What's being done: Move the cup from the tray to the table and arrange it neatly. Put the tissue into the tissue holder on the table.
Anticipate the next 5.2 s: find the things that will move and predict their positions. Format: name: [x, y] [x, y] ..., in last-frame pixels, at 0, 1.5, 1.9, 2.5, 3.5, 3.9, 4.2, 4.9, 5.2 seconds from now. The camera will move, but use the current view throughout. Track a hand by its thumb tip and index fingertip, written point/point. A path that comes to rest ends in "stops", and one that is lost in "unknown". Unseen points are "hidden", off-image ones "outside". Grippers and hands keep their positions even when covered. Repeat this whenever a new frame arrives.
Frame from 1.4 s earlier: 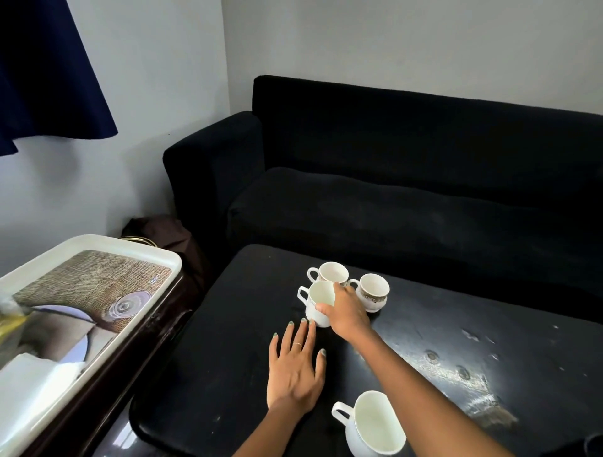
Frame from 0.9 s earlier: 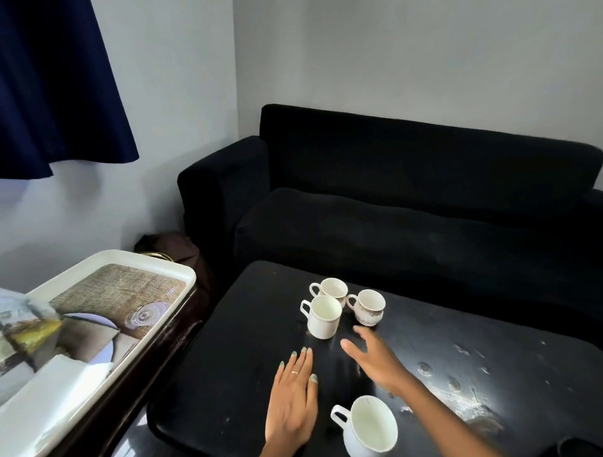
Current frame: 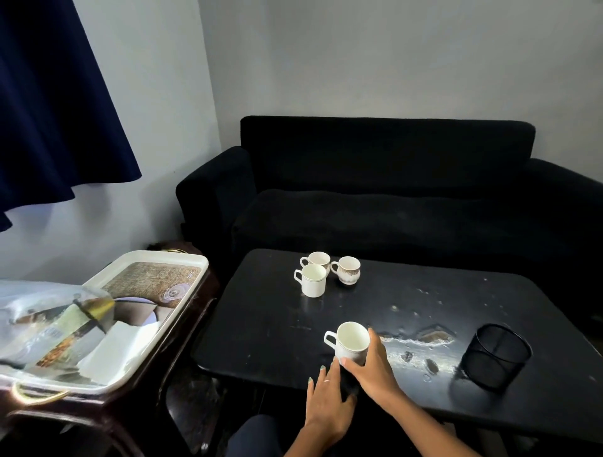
white cup with angular handle: [351, 343] [348, 283] stops
stack of white tissues: [117, 351] [117, 351] [117, 351] [117, 351] [117, 351] [117, 351] [117, 351] [124, 348] [122, 334]
left hand: [350, 389]/[332, 352] [312, 294]/[297, 283] [311, 293]/[297, 282] [312, 297]/[296, 286] [236, 324]/[219, 294] [167, 355]/[132, 334] [161, 365]/[129, 347] [161, 366]/[128, 353] [147, 356]/[131, 351]
right hand: [341, 359]/[367, 327] [341, 291]/[363, 278] [344, 292]/[363, 277] [342, 297]/[369, 280] [275, 323]/[279, 302] [173, 332]/[176, 313] [140, 330]/[145, 317] [131, 344]/[144, 329] [136, 325]/[143, 316]

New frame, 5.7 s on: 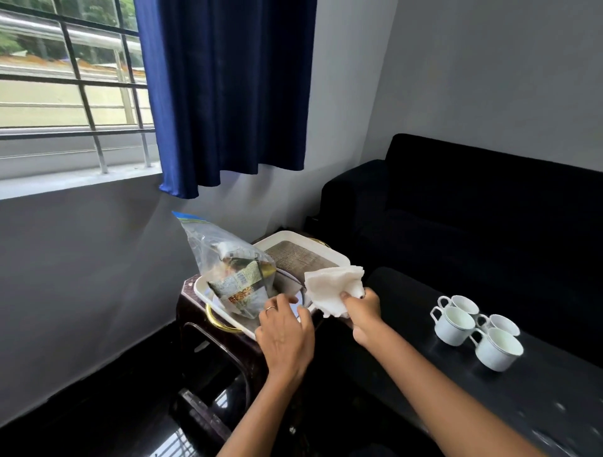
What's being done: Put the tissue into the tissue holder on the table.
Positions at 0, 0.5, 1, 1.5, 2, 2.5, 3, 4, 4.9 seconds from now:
stack of white tissues: [333, 288] [392, 348] [449, 378] [432, 373] [434, 375] [439, 377] [440, 388] [436, 386] [564, 443]
left hand: [299, 303]/[294, 298] [391, 334]/[385, 346] [445, 363]/[451, 375] [425, 349]/[434, 364] [434, 355]/[442, 368] [440, 358]/[444, 361] [433, 351]/[444, 365] [427, 341]/[439, 357] [533, 418]/[539, 434]
right hand: [343, 294]/[346, 291] [401, 350]/[401, 335] [461, 391]/[462, 358] [454, 385]/[476, 351] [445, 373]/[449, 360] [461, 379]/[459, 368] [465, 378]/[471, 345] [452, 388]/[446, 377] outside

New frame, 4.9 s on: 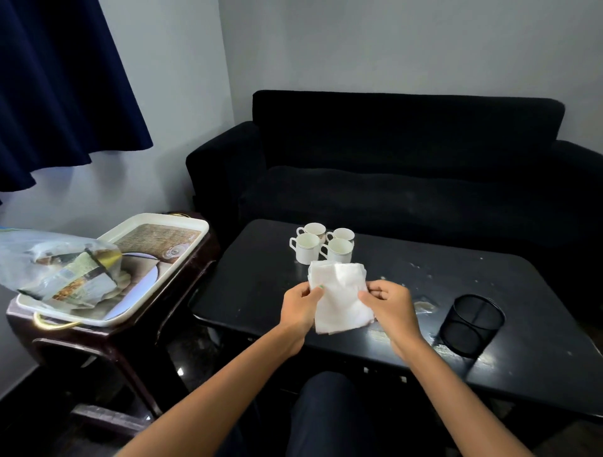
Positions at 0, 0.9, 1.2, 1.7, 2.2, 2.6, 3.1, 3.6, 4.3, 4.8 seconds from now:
stack of white tissues: [339, 297] [499, 284] [490, 296] [481, 306] [478, 306] [475, 307] [443, 296] [433, 294] [408, 278] [386, 244]
black mesh tissue holder: [471, 326] [471, 326] [471, 326] [471, 326] [474, 327] [471, 328] [435, 313] [424, 308] [400, 289] [381, 255]
left hand: [320, 289]/[327, 298] [479, 285]/[478, 282] [468, 296]/[472, 298] [465, 305]/[460, 283] [453, 308]/[455, 292] [452, 332]/[452, 314] [430, 326]/[429, 288] [401, 329]/[403, 301] [362, 305]/[356, 286] [360, 314]/[353, 311]
right hand: [361, 294]/[356, 293] [507, 300]/[516, 293] [496, 314]/[507, 317] [492, 315]/[512, 300] [509, 319]/[506, 303] [491, 343]/[488, 314] [455, 334]/[458, 317] [444, 340]/[448, 321] [386, 308]/[415, 289] [366, 264]/[392, 259]

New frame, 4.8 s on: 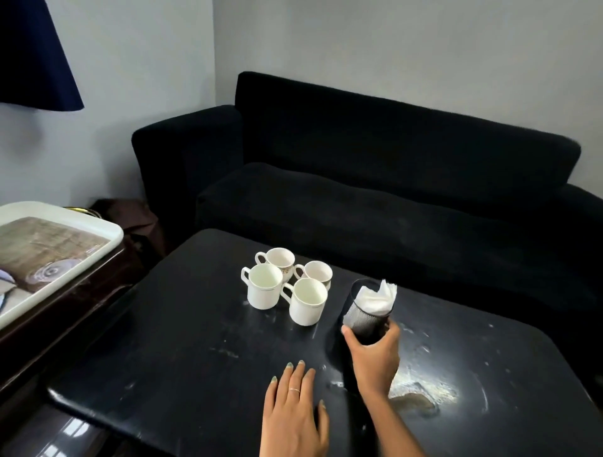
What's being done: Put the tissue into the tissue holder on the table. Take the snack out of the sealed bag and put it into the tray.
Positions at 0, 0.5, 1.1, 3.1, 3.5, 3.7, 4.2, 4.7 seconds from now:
stack of white tissues: [375, 301] [372, 276] [370, 269] hidden hidden hidden hidden hidden
black mesh tissue holder: [366, 316] [364, 290] [362, 283] hidden hidden hidden hidden hidden
left hand: [324, 418]/[314, 399] [321, 416]/[312, 396] [322, 415]/[311, 398] outside unknown
right hand: [343, 326]/[380, 321] [346, 300]/[381, 297] [345, 298]/[385, 292] outside outside outside outside outside

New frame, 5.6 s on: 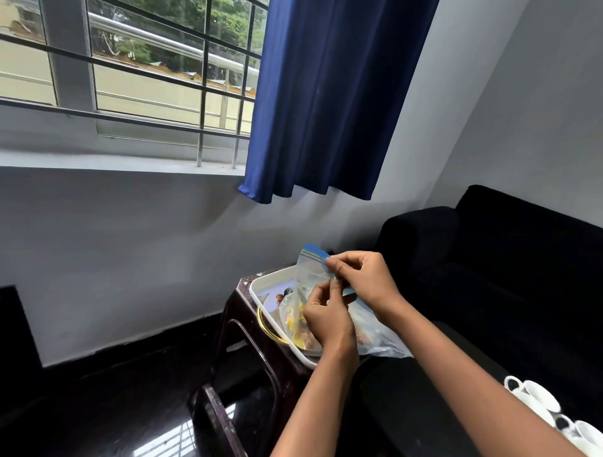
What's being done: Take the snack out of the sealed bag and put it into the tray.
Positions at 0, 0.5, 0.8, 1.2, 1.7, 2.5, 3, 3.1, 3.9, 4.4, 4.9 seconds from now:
clear zip bag with blue seal: [332, 311] [330, 314] [340, 317] [342, 319] [335, 314] [337, 303] [334, 307] [331, 305] [338, 304] [326, 307] [313, 308]
green and white snack packet: hidden hidden hidden hidden hidden hidden hidden hidden [333, 300] [330, 301] [310, 295]
left hand: [335, 279]/[345, 280] [317, 269]/[318, 271] [322, 277]/[324, 283] [325, 285]/[322, 290] [310, 281]/[310, 283] [338, 293]/[339, 303] [366, 302]/[368, 314] [366, 302]/[367, 315] [332, 316]/[316, 329] [320, 327]/[322, 331] [320, 316]/[295, 320]
right hand: [326, 261]/[325, 265] [323, 264]/[321, 267] [332, 269]/[332, 278] [338, 273]/[342, 282] [340, 285]/[334, 279] [361, 283]/[357, 278] [383, 302]/[380, 303] [384, 298]/[382, 298] [395, 287]/[379, 271] [337, 304]/[328, 301] [315, 313]/[320, 301]

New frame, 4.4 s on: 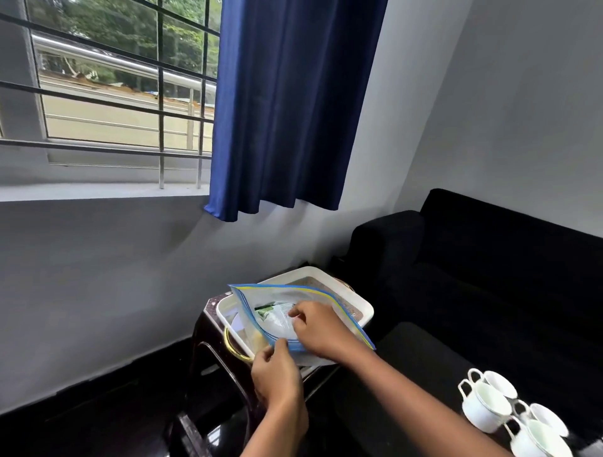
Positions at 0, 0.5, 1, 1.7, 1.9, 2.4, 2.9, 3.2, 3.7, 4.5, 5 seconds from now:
clear zip bag with blue seal: [287, 322] [275, 324] [303, 303] [304, 317] [303, 318] [309, 319] [311, 320] [309, 321] [298, 321] [290, 319] [289, 318]
green and white snack packet: [277, 318] [267, 313] [299, 283] [380, 253] [373, 270] [337, 299] [343, 301] [343, 301] [343, 301] [343, 301] hidden
brown snack packet: hidden hidden hidden [307, 323] [307, 319] [304, 316] [304, 316] [303, 317] [299, 316] [303, 316] [284, 306]
left hand: [281, 342]/[285, 346] [281, 332]/[259, 337] [298, 319]/[266, 307] [286, 320]/[254, 313] [284, 322]/[254, 315] [294, 328]/[254, 319] [297, 327]/[257, 318] [298, 327]/[255, 321] [287, 339]/[258, 319] [289, 335]/[264, 318] [283, 327]/[257, 314]
right hand: [297, 318]/[290, 316] [281, 328]/[286, 316] [299, 294]/[314, 266] [397, 256]/[394, 238] [382, 273]/[384, 257] [339, 305]/[344, 290] [355, 280]/[348, 274] [347, 280]/[334, 281] [297, 324]/[297, 326] [305, 322]/[306, 303] [287, 319]/[282, 284]

